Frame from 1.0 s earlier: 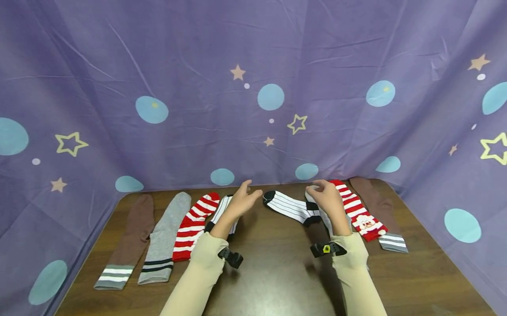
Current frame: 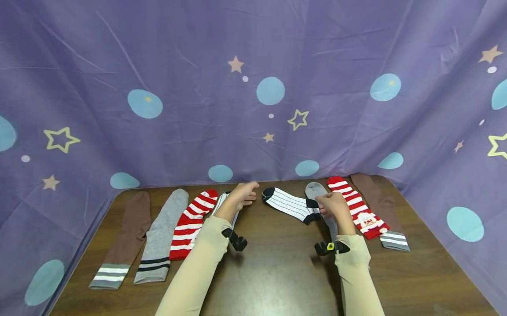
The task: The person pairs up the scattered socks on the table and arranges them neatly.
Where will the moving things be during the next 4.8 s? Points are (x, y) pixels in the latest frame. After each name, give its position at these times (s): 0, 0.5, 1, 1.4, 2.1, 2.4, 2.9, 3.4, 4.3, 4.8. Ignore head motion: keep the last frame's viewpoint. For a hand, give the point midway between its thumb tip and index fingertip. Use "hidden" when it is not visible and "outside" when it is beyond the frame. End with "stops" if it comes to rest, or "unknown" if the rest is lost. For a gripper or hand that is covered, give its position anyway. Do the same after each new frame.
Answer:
white pinstriped ankle sock with black trim: (291, 205) (294, 203) (295, 204) (293, 207) (277, 194) (267, 192) (263, 194) (267, 201) (262, 198) (259, 195)
left hand: (251, 187) (256, 190) (259, 191) (260, 196) (244, 187) (235, 189) (234, 196) (236, 202) (237, 196) (234, 192)
right hand: (313, 200) (314, 201) (312, 205) (310, 210) (301, 189) (293, 182) (289, 184) (288, 188) stops

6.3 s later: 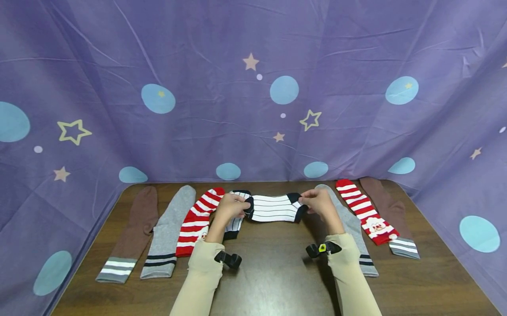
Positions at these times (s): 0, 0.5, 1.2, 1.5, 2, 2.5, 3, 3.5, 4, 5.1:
white pinstriped ankle sock with black trim: (275, 208) (275, 210) (275, 210) (275, 210) (274, 210) (274, 211) (274, 211) (264, 217) stops
left hand: (242, 204) (242, 207) (241, 208) (240, 208) (238, 208) (239, 209) (238, 209) (234, 204) (226, 193) (202, 223)
right hand: (294, 199) (294, 201) (295, 202) (295, 202) (294, 202) (294, 204) (294, 204) (294, 200) (285, 190) (227, 189)

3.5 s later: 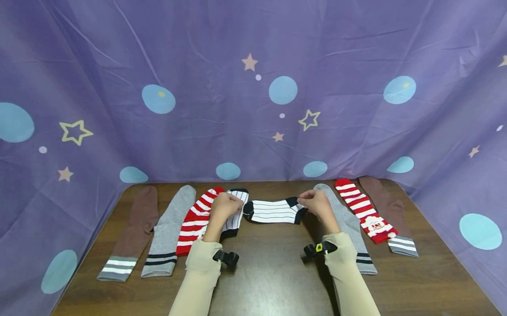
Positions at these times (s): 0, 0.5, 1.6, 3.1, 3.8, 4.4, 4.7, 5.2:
white pinstriped ankle sock with black trim: (235, 216) (235, 216) (235, 216) (224, 212) (226, 186) (252, 188) (254, 192) (258, 194)
left hand: (234, 204) (226, 193) (202, 222) (208, 214) (207, 185) (226, 181) (231, 186) (233, 188)
right hand: (294, 200) (284, 189) (227, 189) (225, 193) (239, 173) (269, 176) (272, 177) (272, 179)

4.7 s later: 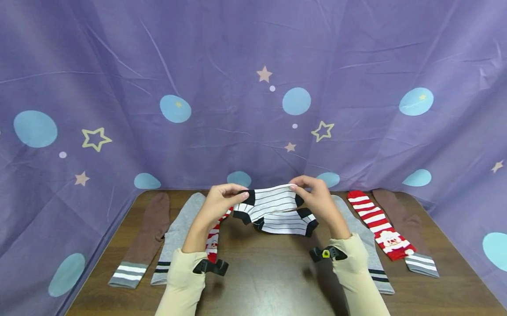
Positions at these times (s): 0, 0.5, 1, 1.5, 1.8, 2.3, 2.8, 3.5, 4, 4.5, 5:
white pinstriped ankle sock with black trim: (268, 202) (271, 204) (261, 206) (271, 205) (272, 206) (273, 212) (273, 205) (269, 196) (267, 195) (266, 195) (271, 196)
left hand: (242, 194) (244, 196) (250, 193) (257, 192) (264, 197) (262, 203) (251, 209) (235, 190) (233, 189) (233, 188) (237, 191)
right hand: (284, 186) (283, 189) (259, 194) (265, 189) (271, 185) (280, 194) (289, 188) (293, 184) (292, 187) (294, 189) (300, 191)

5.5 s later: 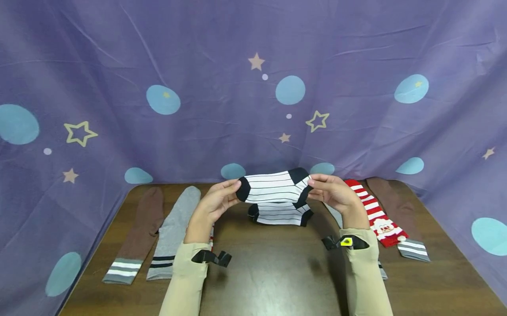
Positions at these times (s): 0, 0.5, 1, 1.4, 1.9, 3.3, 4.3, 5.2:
white pinstriped ankle sock with black trim: (273, 188) (281, 191) (281, 196) (281, 199) (280, 200) (280, 211) stops
left hand: (235, 184) (246, 188) (247, 191) (247, 192) (246, 194) (248, 203) (248, 209) (245, 208)
right hand: (304, 182) (307, 184) (305, 189) (302, 191) (301, 194) (301, 203) stops

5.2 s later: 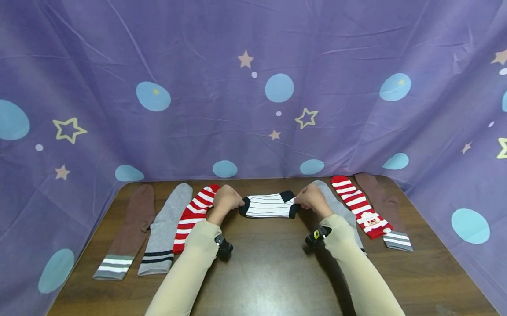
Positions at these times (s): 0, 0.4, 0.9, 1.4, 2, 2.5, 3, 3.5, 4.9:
white pinstriped ankle sock with black trim: (269, 205) (264, 199) stops
left hand: (236, 204) (232, 197) (231, 194) (229, 192) (231, 193) (251, 184) (295, 214) (323, 246) (336, 251)
right hand: (290, 202) (285, 196) (285, 194) (284, 193) (285, 193) (289, 189) (306, 185) (309, 186) (309, 197)

